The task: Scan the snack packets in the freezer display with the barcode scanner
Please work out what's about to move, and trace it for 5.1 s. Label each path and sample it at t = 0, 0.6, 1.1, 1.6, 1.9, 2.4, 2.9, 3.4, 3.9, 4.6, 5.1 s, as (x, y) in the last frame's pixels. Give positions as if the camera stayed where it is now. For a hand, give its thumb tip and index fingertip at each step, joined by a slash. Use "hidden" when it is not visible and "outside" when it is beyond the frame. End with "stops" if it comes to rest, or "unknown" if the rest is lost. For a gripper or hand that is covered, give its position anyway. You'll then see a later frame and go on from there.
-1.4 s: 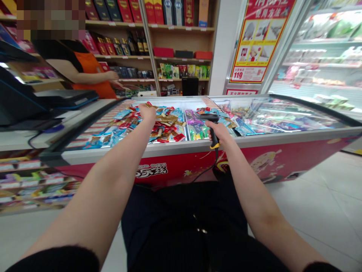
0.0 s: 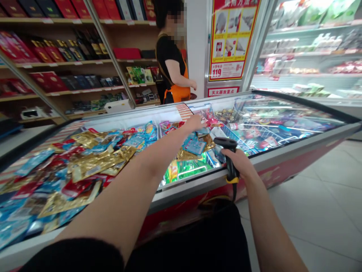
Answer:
black and yellow barcode scanner: (229, 155) (207, 161) (205, 159) (171, 170) (165, 170) (162, 179) (162, 180) (181, 167) (200, 163) (196, 164) (179, 171)
red snack packet: hidden (209, 119) (174, 136) (161, 160) (153, 146) (151, 151) (150, 152) (74, 145) (81, 144) stops
blue snack packet: hidden hidden hidden hidden hidden hidden hidden hidden (175, 142) (176, 142) (155, 147)
left hand: (206, 126)/(204, 122) (205, 121)/(207, 121) (167, 144)/(170, 145) (157, 159)/(152, 160) (151, 162)/(144, 162) (151, 163)/(145, 163) (151, 164)/(145, 163) (97, 151)/(78, 140) (174, 151)/(169, 147) (177, 152)/(174, 139) (154, 151)/(150, 146)
right hand: (221, 151)/(224, 155) (199, 157)/(199, 159) (195, 157)/(196, 158) (159, 164)/(163, 168) (152, 163)/(157, 172) (150, 170)/(154, 183) (149, 171)/(154, 184) (171, 159)/(176, 167) (191, 154)/(195, 162) (188, 156)/(190, 163) (168, 165)/(172, 173)

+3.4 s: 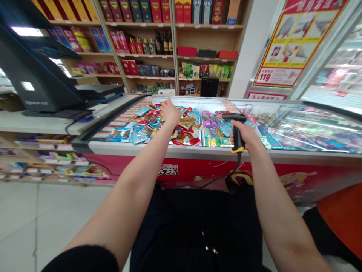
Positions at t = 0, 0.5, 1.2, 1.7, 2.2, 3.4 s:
black and yellow barcode scanner: (236, 129) (247, 133) (243, 135) (231, 133) (217, 130) (211, 132)
blue snack packet: hidden (224, 120) (226, 120) (209, 120) (195, 117) hidden
left hand: (180, 110)/(172, 100) (223, 125)/(218, 123) (224, 128)/(224, 118) (207, 123)/(205, 118) (193, 119)/(193, 116) unknown
right hand: (231, 122)/(233, 129) (241, 126)/(243, 131) (237, 128)/(238, 132) (224, 128)/(227, 133) (210, 125)/(213, 127) (202, 127)/(207, 132)

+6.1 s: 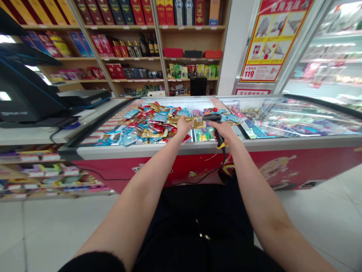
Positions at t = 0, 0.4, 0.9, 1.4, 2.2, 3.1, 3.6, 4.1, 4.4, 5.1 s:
black and yellow barcode scanner: (217, 128) (215, 128) (213, 128) (212, 128) (205, 130) (235, 132) (236, 133) (229, 132) (228, 132) (224, 128)
gold snack packet: (196, 123) (194, 123) (193, 123) (191, 123) (140, 123) (142, 141) (142, 141) hidden hidden hidden
blue snack packet: hidden hidden hidden hidden hidden (223, 133) (220, 130) (213, 128) (214, 129) (206, 125)
left hand: (192, 123)/(189, 119) (191, 123)/(188, 119) (190, 123)/(187, 120) (188, 123)/(185, 120) (150, 123)/(148, 121) (228, 134)/(216, 130) (220, 132)/(212, 123) (212, 129)/(210, 124) (212, 130)/(211, 126) (205, 124)/(206, 122)
right hand: (209, 123)/(212, 128) (207, 125)/(211, 129) (205, 125)/(209, 130) (204, 125)/(208, 129) (198, 126)/(202, 130) (229, 127)/(231, 131) (230, 128)/(232, 132) (223, 127)/(226, 131) (222, 127)/(224, 131) (216, 124)/(219, 129)

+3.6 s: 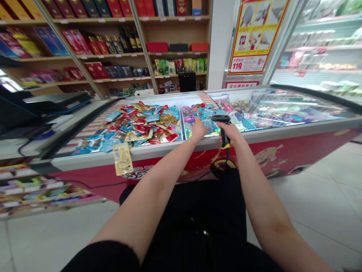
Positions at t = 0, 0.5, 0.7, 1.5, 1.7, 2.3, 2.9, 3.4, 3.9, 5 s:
black and yellow barcode scanner: (223, 128) (216, 128) (214, 128) (210, 125) (206, 123) (203, 123) (205, 123) (211, 121) (221, 121) (204, 118)
blue snack packet: (209, 126) (202, 125) (202, 126) (194, 122) (192, 121) (190, 120) (177, 113) (140, 110) (146, 116) (146, 116)
blue snack packet: hidden hidden hidden hidden hidden hidden hidden hidden (203, 112) (188, 113)
left hand: (209, 128)/(200, 120) (200, 126)/(198, 121) (200, 127)/(199, 123) (193, 122)/(193, 119) (188, 123)/(191, 118) (187, 122)/(188, 117) (174, 115)/(173, 108) (152, 110)/(148, 101) (193, 113)/(192, 109) (185, 115)/(184, 109)
right hand: (217, 123)/(219, 127) (210, 123)/(213, 127) (208, 124)/(211, 127) (202, 121)/(205, 126) (198, 120)/(201, 125) (195, 120)/(198, 125) (198, 117)/(200, 122) (207, 116)/(208, 119) (219, 115)/(218, 120) (200, 113)/(202, 116)

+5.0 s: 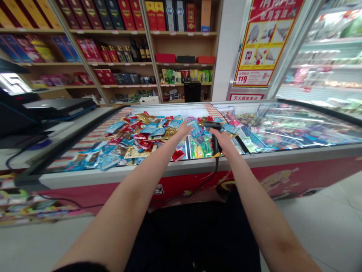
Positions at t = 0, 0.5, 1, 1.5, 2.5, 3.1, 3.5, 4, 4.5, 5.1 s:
black and yellow barcode scanner: (214, 136) (209, 136) (208, 135) (207, 135) (223, 134) (234, 137) (231, 136) (218, 133) (204, 134) (203, 135)
blue snack packet: (195, 128) (194, 130) (193, 131) (192, 131) (145, 123) (153, 127) stops
blue snack packet: hidden hidden hidden hidden hidden (215, 128) (215, 128) (203, 129) (194, 134) (193, 134)
left hand: (192, 129)/(191, 122) (190, 134)/(188, 131) (190, 134)/(189, 132) (190, 134)/(189, 133) (153, 120)/(147, 112) (210, 129)/(209, 129) (215, 133)/(211, 133) (198, 132)/(196, 130) (191, 136)/(189, 135) (191, 136)/(189, 135)
right hand: (210, 130)/(212, 133) (204, 129)/(206, 134) (202, 128)/(205, 135) (201, 128)/(203, 135) (221, 127)/(220, 132) (236, 130)/(232, 133) (233, 130)/(230, 134) (218, 124)/(216, 131) (202, 122)/(200, 132) (202, 123)/(200, 134)

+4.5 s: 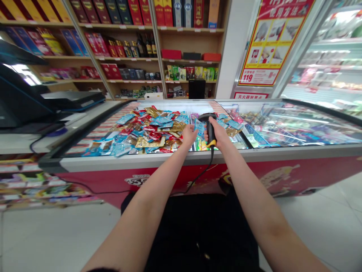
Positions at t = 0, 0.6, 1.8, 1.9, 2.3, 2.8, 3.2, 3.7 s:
black and yellow barcode scanner: (210, 127) (210, 128) (214, 127) (213, 128) (228, 129) (244, 130) (243, 125) (235, 127)
blue snack packet: (200, 128) (199, 128) (157, 120) (159, 120) stops
red snack packet: (210, 116) (210, 116) (210, 116) (210, 116) (210, 116) (210, 116) (209, 116) (206, 123)
left hand: (197, 130)/(195, 129) (197, 130)/(195, 128) (158, 121)/(153, 116) (161, 120)/(157, 118) (198, 119)/(195, 114) (220, 117)/(213, 114) (225, 121)/(220, 115) (219, 125)/(220, 124)
right hand: (209, 116)/(207, 125) (209, 116)/(206, 127) (214, 119)/(212, 127) (214, 120)/(212, 127) (230, 119)/(226, 127) (247, 121)/(242, 128) (242, 119)/(241, 124) (233, 122)/(233, 125)

